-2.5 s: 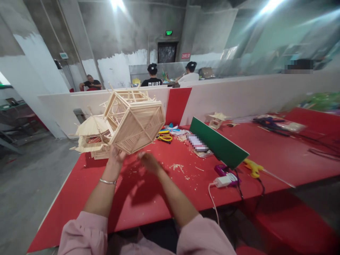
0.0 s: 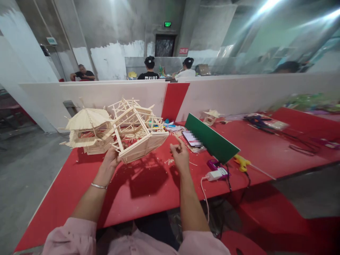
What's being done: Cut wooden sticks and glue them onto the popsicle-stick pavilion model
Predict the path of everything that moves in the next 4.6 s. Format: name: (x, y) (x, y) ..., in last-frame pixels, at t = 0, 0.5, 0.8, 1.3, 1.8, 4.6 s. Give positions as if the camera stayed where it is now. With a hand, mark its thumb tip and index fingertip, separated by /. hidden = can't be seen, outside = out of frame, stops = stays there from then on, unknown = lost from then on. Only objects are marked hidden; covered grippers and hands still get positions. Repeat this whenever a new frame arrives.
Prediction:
unroofed stick pavilion frame: (137, 130) (140, 129) (145, 129) (146, 131) (140, 133) (63, 172)
left hand: (122, 143)/(120, 135) (127, 141)/(125, 137) (135, 139)/(131, 137) (134, 141)/(130, 137) (124, 145)/(121, 142) unknown
right hand: (172, 144)/(174, 138) (182, 143)/(175, 153) (146, 156)/(143, 150) (152, 168)/(152, 167) (161, 167)/(162, 168) (129, 181)/(136, 168)

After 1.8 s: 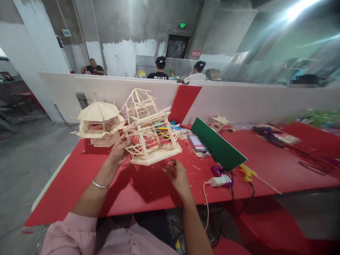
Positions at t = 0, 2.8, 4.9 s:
unroofed stick pavilion frame: (150, 130) (72, 159) (72, 159)
right hand: (166, 166)/(167, 167) (133, 176)/(140, 164) (115, 128)/(114, 129)

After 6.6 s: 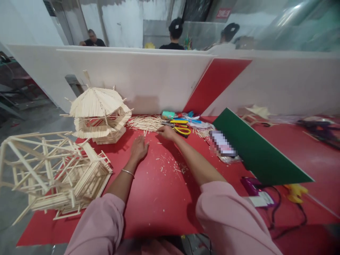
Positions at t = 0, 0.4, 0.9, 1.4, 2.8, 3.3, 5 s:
left hand: (148, 143)/(144, 136) (147, 141)/(143, 135) (152, 146)/(154, 144) (171, 155)/(173, 152) (210, 156)/(209, 148) (216, 162)/(214, 159) (164, 161)/(162, 150)

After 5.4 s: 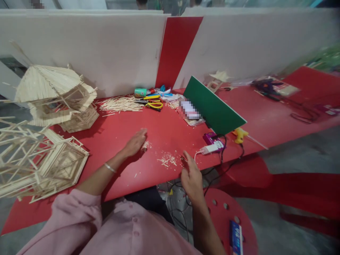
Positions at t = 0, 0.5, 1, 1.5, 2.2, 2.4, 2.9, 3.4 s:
left hand: (147, 144)/(148, 132) (149, 167)/(138, 144) (154, 146)/(150, 137) (163, 143)/(163, 136) (167, 159)/(159, 142) (165, 162)/(160, 143) (168, 151)/(159, 137) (138, 186)/(132, 157)
right hand: (184, 169)/(183, 151) (176, 166)/(178, 152) (177, 150)/(173, 147) (185, 126)/(186, 121) unknown

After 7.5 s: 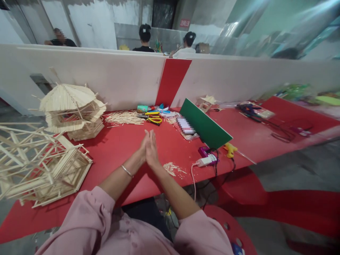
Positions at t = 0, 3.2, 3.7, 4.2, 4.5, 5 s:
left hand: (146, 131)/(153, 129) (151, 129)/(159, 125) (142, 123)/(153, 121) (136, 128)/(146, 124) (129, 169)/(124, 153) (163, 178)/(160, 158)
right hand: (148, 137)/(151, 128) (160, 128)/(157, 121) unknown

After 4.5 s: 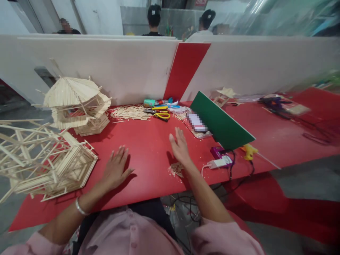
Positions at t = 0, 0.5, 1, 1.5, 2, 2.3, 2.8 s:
left hand: (134, 168)/(129, 150) (170, 179)/(167, 157) (155, 161)/(147, 144) (189, 175)/(185, 148) (168, 155)/(164, 144) (183, 170)/(179, 152) (172, 157)/(166, 143)
right hand: (169, 133)/(174, 126) (168, 140)/(171, 128) (160, 152)/(156, 145) (175, 143)/(174, 145) (169, 145)/(166, 144) (164, 146)/(161, 142) (166, 147)/(162, 145)

